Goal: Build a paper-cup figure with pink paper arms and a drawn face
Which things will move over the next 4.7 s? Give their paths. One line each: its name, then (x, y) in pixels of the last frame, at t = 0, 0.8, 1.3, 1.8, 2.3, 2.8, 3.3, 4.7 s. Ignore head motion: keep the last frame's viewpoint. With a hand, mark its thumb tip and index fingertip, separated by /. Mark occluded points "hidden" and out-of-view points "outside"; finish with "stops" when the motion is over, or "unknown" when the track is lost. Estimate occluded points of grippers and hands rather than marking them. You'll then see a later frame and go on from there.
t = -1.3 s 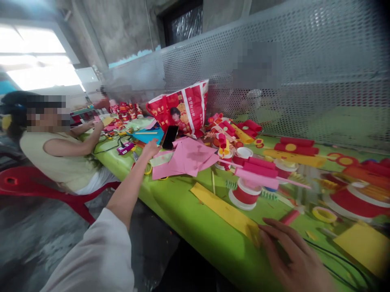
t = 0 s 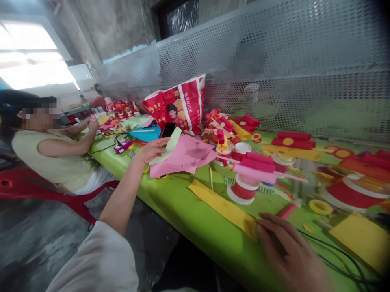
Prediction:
light green paper strip: (172, 142) (190, 180) (211, 252) (245, 245) (242, 239) (252, 232) (261, 230) (261, 230)
yellow paper strip: (223, 208) (223, 208) (223, 208) (223, 208) (226, 209) (199, 186) (191, 174) (204, 189)
left hand: (168, 151)/(170, 140) (185, 188)/(186, 170) (196, 235)/(211, 237) (214, 230)/(219, 213) (205, 199)/(211, 188) (184, 176)/(187, 176) (175, 168)/(178, 165) (247, 261)/(250, 236)
right hand: (258, 229)/(256, 223) (264, 227)/(261, 222) (238, 264)/(241, 230) (272, 259)/(268, 253) (274, 251)/(271, 250) (283, 251)/(280, 244) (289, 247)/(285, 239) (329, 264)/(328, 252)

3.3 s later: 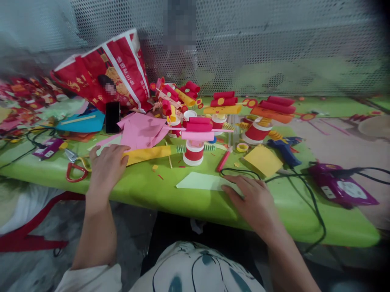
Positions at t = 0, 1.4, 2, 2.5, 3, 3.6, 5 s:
yellow paper strip: (145, 154) (153, 166) stops
pink paper sheets: (140, 132) (140, 132) (140, 132) (140, 132) (140, 132) (140, 132) (133, 129)
left hand: (126, 154)/(130, 149) (203, 206)/(203, 188) (203, 205)/(204, 188) (204, 204)/(205, 186) (203, 205)/(204, 188) (155, 152)/(155, 142) (164, 136)/(158, 132)
right hand: (226, 183)/(224, 178) (247, 183)/(246, 175) (261, 182)/(255, 176) (262, 163)/(256, 163) (240, 161)/(237, 159) (215, 174)/(213, 172) (223, 183)/(219, 181)

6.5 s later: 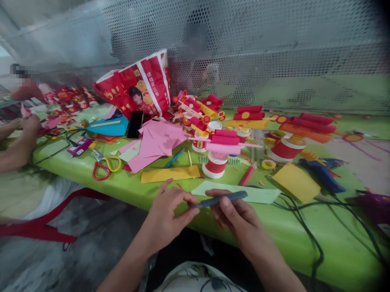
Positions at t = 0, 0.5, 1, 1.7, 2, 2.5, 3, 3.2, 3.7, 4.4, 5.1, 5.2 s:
dark blue pen: (218, 200) (256, 196) (264, 196) (300, 198) (329, 221) (289, 212) (279, 216) (275, 213) (297, 209) (292, 199) (252, 173) (251, 174)
translucent pen cap: (196, 206) (231, 199) (243, 198) (256, 205) (268, 215) (261, 215) (261, 217) (256, 214) (327, 241) (331, 234) (280, 193) (278, 194)
left hand: (195, 209)/(195, 202) (220, 203)/(220, 203) (255, 210)/(246, 191) (257, 208)/(254, 201) (266, 217)/(266, 210) (270, 221)/(270, 211) (262, 220)/(262, 213) (260, 220)/(263, 213) (209, 164)/(195, 143) (220, 153)/(214, 142) (225, 153)/(220, 144) (224, 153)/(220, 144)
right hand: (220, 198)/(207, 191) (261, 190)/(247, 192) (276, 189)/(259, 192) (320, 192)/(295, 192) (301, 206)/(291, 190) (289, 206)/(293, 181) (281, 210)/(281, 186) (276, 209)/(273, 185) (271, 193)/(276, 179) (266, 183)/(268, 172) (231, 158)/(231, 152) (230, 159)/(230, 152)

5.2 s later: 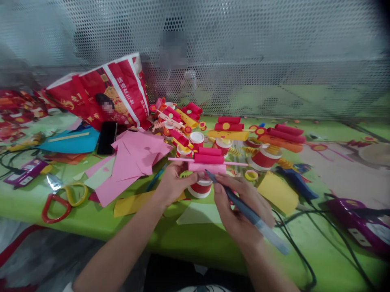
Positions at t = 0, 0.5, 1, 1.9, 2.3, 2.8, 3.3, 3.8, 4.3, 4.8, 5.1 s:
dark blue pen: (242, 208) (234, 205) (233, 203) (233, 202) (235, 201) (236, 201) (241, 207) (235, 203) (232, 204) (232, 205) (236, 205)
translucent pen cap: (276, 241) (264, 235) (262, 233) (261, 229) (263, 229) (263, 229) (271, 240) (261, 233) (257, 233) (259, 234) (264, 237)

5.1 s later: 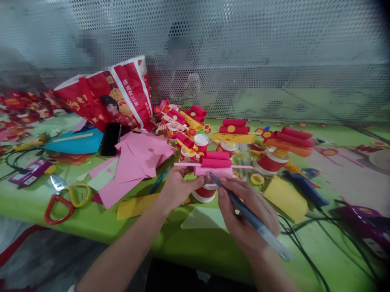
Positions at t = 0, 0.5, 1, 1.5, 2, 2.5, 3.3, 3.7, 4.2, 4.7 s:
dark blue pen: (246, 212) (242, 210) (244, 211) (244, 211) (245, 211) (247, 211) (250, 213) (260, 217) (255, 215) (254, 212)
translucent pen cap: (278, 247) (272, 242) (277, 246) (276, 245) (277, 246) (278, 246) (283, 248) (298, 255) (287, 252) (286, 247)
right hand: (220, 189)/(220, 185) (219, 188)/(219, 183) (219, 189)/(219, 184) (218, 189)/(220, 184) (220, 188)/(221, 183) (220, 188)/(223, 184) (223, 189)/(226, 184) (230, 191)/(233, 186) (229, 190)/(231, 186) (228, 189)/(230, 185)

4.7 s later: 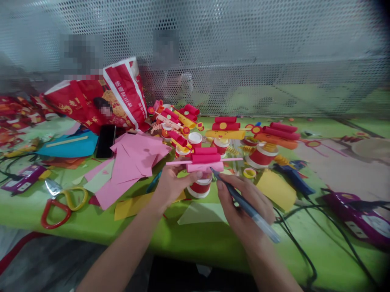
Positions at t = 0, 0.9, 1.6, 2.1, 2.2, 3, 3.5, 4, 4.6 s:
translucent pen cap: (271, 232) (270, 231) (267, 227) (270, 228) (270, 228) (264, 234) (262, 231) (267, 232) (267, 232)

